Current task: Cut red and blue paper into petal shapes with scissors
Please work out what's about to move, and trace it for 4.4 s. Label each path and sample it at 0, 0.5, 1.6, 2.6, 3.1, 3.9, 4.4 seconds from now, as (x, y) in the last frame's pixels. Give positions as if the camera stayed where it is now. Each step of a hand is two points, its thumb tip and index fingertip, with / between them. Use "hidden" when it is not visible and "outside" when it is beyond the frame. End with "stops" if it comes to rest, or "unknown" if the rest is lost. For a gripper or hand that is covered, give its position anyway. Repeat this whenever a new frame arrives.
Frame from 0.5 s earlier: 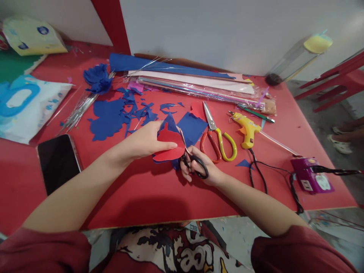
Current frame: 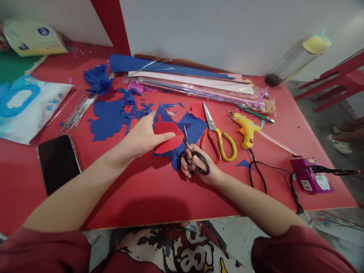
black-handled scissors: (189, 153) (199, 147) (203, 144) (189, 155) (190, 154) stops
red petal template with blue paper: (168, 136) (168, 138) (180, 153) (170, 141) (171, 144) stops
left hand: (175, 132)/(172, 115) (175, 135)/(172, 119) (185, 145)/(177, 149) (177, 136)/(166, 142) (181, 138)/(172, 143) (183, 137)/(178, 139) (183, 138)/(178, 140)
right hand: (193, 157)/(191, 157) (185, 157)/(200, 151) (188, 151)/(202, 149) (191, 162)/(192, 161) stops

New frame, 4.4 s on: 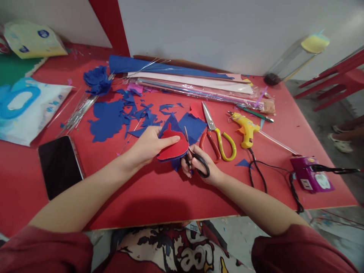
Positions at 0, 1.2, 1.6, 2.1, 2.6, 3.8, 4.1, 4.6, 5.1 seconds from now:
red petal template with blue paper: (173, 144) (170, 145) (170, 145) (172, 144) (169, 145) (166, 149) (165, 150) (164, 145) (165, 140)
left hand: (182, 138)/(177, 140) (180, 142)/(176, 143) (179, 141)/(176, 143) (180, 140)/(175, 142) (178, 142)/(172, 145) (178, 146)/(171, 150) (176, 148)/(167, 152) (176, 144)/(170, 145) (174, 138)/(170, 134)
right hand: (192, 160)/(192, 158) (191, 161)/(192, 160) (192, 161)/(192, 161) (192, 160)/(192, 159) (191, 162)/(192, 160) (190, 165)/(190, 162) (189, 166)/(190, 163) (189, 165)/(190, 161) (191, 156)/(197, 153)

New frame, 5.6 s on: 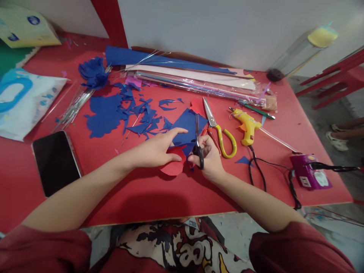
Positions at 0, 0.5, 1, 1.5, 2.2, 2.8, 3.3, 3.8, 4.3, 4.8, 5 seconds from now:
black-handled scissors: (198, 146) (199, 147) (206, 142) (203, 140) (188, 151) (188, 151) (189, 151) stops
red petal template with blue paper: (174, 159) (176, 157) (180, 148) (177, 144) (160, 123) (167, 134) (169, 135) (169, 134) (171, 135) stops
left hand: (181, 158)/(186, 133) (183, 155)/(186, 135) (186, 146)/(185, 143) (182, 140)/(182, 139) (165, 118)/(164, 117) (173, 130)/(174, 129) (175, 132)/(175, 131) (176, 132)/(176, 131) (179, 133)/(177, 130) (180, 133)/(178, 131) (180, 134)/(178, 133)
right hand: (185, 157)/(201, 146) (183, 156)/(201, 149) (189, 148)/(208, 145) (189, 146)/(204, 143) (191, 157)/(190, 156) stops

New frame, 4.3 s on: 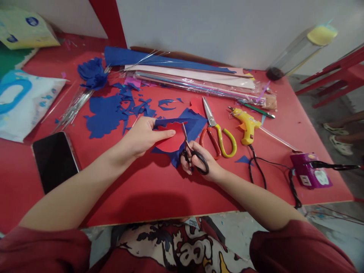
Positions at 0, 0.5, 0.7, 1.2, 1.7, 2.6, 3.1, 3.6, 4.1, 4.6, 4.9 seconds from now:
black-handled scissors: (189, 149) (190, 148) (190, 148) (189, 149) (189, 149) (189, 150) (191, 149) (190, 147) (202, 143) (201, 145) (200, 146)
red petal template with blue paper: (170, 135) (171, 136) (171, 137) (171, 137) (171, 138) (171, 139) (174, 141) (171, 129) (182, 147) (181, 149) (181, 151)
left hand: (179, 133)/(177, 129) (179, 133)/(177, 131) (180, 134)/(178, 132) (181, 136)/(178, 134) (181, 137)/(178, 135) (181, 139)/(179, 136) (183, 140)/(181, 139) (178, 125)/(177, 124) (187, 140)/(185, 137) (187, 142)/(183, 140) (188, 141)/(184, 142)
right hand: (193, 157)/(192, 155) (192, 156)/(192, 154) (192, 156)/(191, 154) (192, 156)/(192, 154) (191, 157)/(192, 154) (192, 157)/(191, 154) (193, 155)/(192, 155) (193, 154)/(192, 154) (189, 150)/(202, 146) (187, 152)/(203, 148) (186, 154)/(202, 149)

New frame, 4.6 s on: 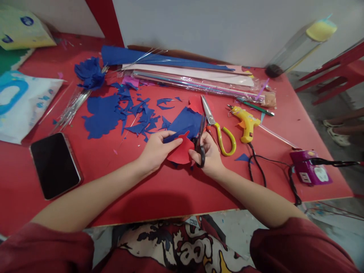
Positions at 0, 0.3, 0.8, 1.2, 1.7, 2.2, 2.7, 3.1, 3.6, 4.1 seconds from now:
black-handled scissors: (200, 143) (199, 145) (187, 150) (187, 151) (188, 152) (190, 153) stops
red petal template with blue paper: (180, 149) (180, 150) (163, 127) (162, 134) (167, 144) (172, 147) stops
left hand: (186, 141)/(182, 139) (187, 140)/(183, 142) (168, 117)/(165, 118) (170, 122)/(164, 121) (178, 133)/(170, 131) (181, 137)/(174, 136) (182, 136)/(175, 136) (182, 136)/(176, 135) (183, 134)/(174, 135) (181, 136)/(174, 137)
right hand: (186, 151)/(201, 147) (185, 153)/(201, 148) (184, 157)/(191, 152) (190, 157)/(190, 155) (189, 159)/(190, 155) (190, 158)/(190, 154) (190, 159)/(190, 155) (191, 158)/(190, 155) (196, 157)/(189, 152) (193, 157)/(191, 155)

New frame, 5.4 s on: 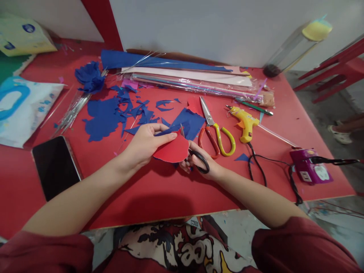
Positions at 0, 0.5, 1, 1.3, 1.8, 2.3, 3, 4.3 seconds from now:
black-handled scissors: (191, 152) (192, 144) (187, 147) (192, 144) (198, 144) (198, 145) (197, 145) (188, 150)
red petal template with blue paper: (173, 147) (170, 138) (162, 127) (164, 129) (180, 153) (180, 152) (181, 154) (164, 145)
left hand: (180, 135)/(173, 136) (173, 127)/(165, 129) (163, 116)/(157, 117) (165, 119)/(159, 122) (184, 142)/(177, 144) (185, 142)/(178, 139) (184, 145)/(178, 146) (168, 132)/(160, 133)
right hand: (191, 157)/(188, 154) (190, 149)/(194, 148) (186, 153)/(190, 151) (185, 150)/(194, 148) (184, 152)/(200, 145) (185, 153)/(201, 146) (185, 154)/(200, 147) (190, 159)/(192, 152)

